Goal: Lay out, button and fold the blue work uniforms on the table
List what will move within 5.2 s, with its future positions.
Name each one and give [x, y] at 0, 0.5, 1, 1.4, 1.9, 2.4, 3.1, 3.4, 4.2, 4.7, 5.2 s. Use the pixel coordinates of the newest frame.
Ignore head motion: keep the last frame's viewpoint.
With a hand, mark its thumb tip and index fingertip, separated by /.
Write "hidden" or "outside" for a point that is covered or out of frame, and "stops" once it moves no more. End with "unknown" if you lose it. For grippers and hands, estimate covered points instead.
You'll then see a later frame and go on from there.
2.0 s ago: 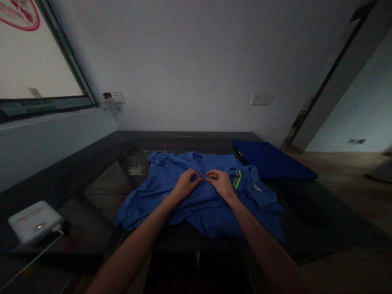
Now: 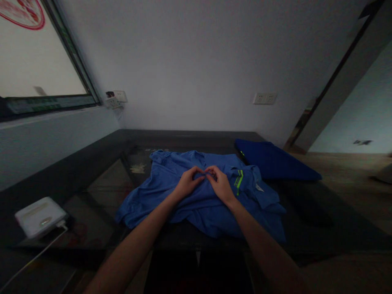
left hand: [204, 177]/[204, 174] [202, 180]/[205, 174] [191, 171]/[193, 173] [195, 183]/[197, 185] [185, 160]/[186, 160] [200, 173]/[202, 171] [201, 173]/[200, 170] [202, 174]/[202, 171] [202, 174]/[201, 175] [202, 176]/[202, 177] [202, 174]/[202, 168]
right hand: [208, 175]/[204, 172] [209, 175]/[205, 172] [217, 171]/[212, 169] [221, 169]/[217, 168] [214, 168]/[216, 171] [199, 180]/[203, 178] [207, 174]/[207, 173] [206, 174]/[207, 173] [206, 175]/[206, 174] [206, 176]/[205, 174] [207, 175]/[205, 170]

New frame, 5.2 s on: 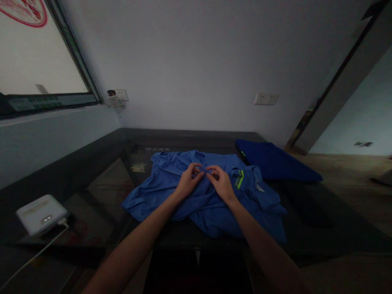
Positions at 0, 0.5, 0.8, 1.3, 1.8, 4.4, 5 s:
light blue work shirt: [204, 194] [204, 194] [204, 194] [206, 194] [210, 194] [192, 198] [119, 133]
left hand: [203, 174]/[202, 168] [206, 178]/[206, 177] [204, 178]/[204, 177] [199, 167]/[195, 172] [201, 177]/[198, 168] [191, 171]/[194, 168] [128, 137]/[124, 125]
right hand: [208, 175]/[206, 170] [208, 176]/[203, 172] [208, 175]/[203, 173] [214, 169]/[211, 164] [215, 197]/[214, 187] [199, 181]/[197, 173] [202, 183]/[198, 184]

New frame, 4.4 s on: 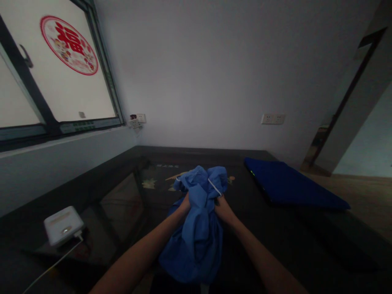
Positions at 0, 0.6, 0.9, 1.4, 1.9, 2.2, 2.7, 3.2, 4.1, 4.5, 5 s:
light blue work shirt: [197, 219] [138, 153] [135, 181] stops
dark blue work jacket with reflective stripes: [290, 185] [290, 185] [290, 185] [290, 185] [289, 183] [289, 182] [249, 175] [216, 202] [214, 189] [212, 178] [213, 177]
left hand: [198, 190]/[201, 187] [143, 155]/[141, 145] [153, 181]/[148, 172] [150, 181]/[148, 175] [157, 176]/[151, 172] [161, 177]/[157, 169] [175, 184]/[177, 181] [191, 185]/[191, 185] [206, 189]/[211, 181] [207, 197]/[215, 193] [209, 201]/[211, 196]
right hand: [205, 201]/[204, 192] [209, 203]/[205, 204] [208, 204]/[205, 205] [235, 188]/[232, 184] [267, 193]/[267, 185] [273, 193]/[268, 186] [252, 189]/[246, 185] [186, 249]/[183, 225] [203, 222]/[200, 219] [201, 196]/[195, 192] [234, 203]/[233, 212]

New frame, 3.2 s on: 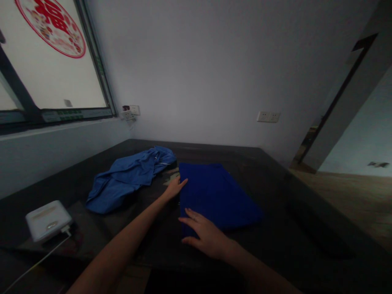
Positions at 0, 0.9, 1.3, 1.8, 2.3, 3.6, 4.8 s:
dark blue work jacket with reflective stripes: [213, 197] [212, 184] [210, 173] [211, 172] [213, 182] [207, 195] [207, 221]
left hand: [187, 180]/[187, 180] [203, 184]/[208, 176] [204, 191]/[212, 188] [205, 196]/[207, 190] [206, 213]/[217, 195] [212, 206]/[210, 204] [132, 210]/[126, 215]
right hand: [182, 242]/[179, 219] [199, 216]/[195, 213] [196, 191]/[191, 187] [230, 197]/[229, 206] [246, 186]/[245, 183] [219, 210]/[221, 195] [284, 234]/[270, 231]

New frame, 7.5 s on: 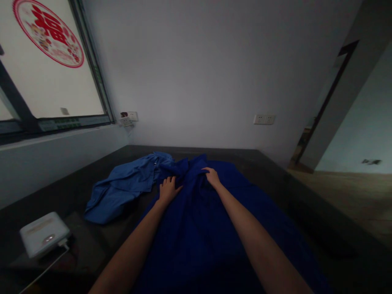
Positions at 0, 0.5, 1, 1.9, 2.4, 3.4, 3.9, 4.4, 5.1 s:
dark blue work jacket with reflective stripes: [207, 222] [209, 221] [211, 222] [206, 219] [208, 216] [223, 220] [217, 222] [205, 224] [199, 223]
left hand: [181, 186]/[176, 178] [173, 184]/[174, 178] [166, 178]/[165, 171] [225, 270]/[233, 243] [183, 241]/[204, 230] [199, 193]/[208, 187] [186, 225]/[193, 211] [152, 223]/[167, 209] [218, 190]/[221, 186]
right hand: [207, 173]/[200, 170] [240, 159]/[234, 152] [247, 176]/[244, 172] [224, 171]/[221, 172] [225, 183]/[226, 182] [243, 215]/[255, 225] [237, 191]/[234, 186] [241, 182]/[239, 184] [225, 186]/[226, 189]

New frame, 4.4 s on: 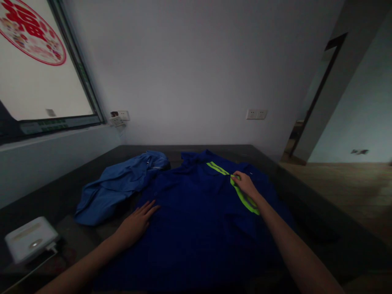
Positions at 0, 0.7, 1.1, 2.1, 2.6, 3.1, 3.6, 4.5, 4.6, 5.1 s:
dark blue work jacket with reflective stripes: [197, 219] [191, 219] [190, 223] stops
left hand: [145, 221]/[159, 206] [208, 185]/[212, 181] [210, 190]/[210, 189] [204, 193]/[212, 191] [207, 188]/[212, 185] [210, 190]/[212, 188] [210, 190]/[210, 190] stops
right hand: [232, 177]/[231, 178] [216, 181]/[217, 184] [214, 191]/[216, 187] stops

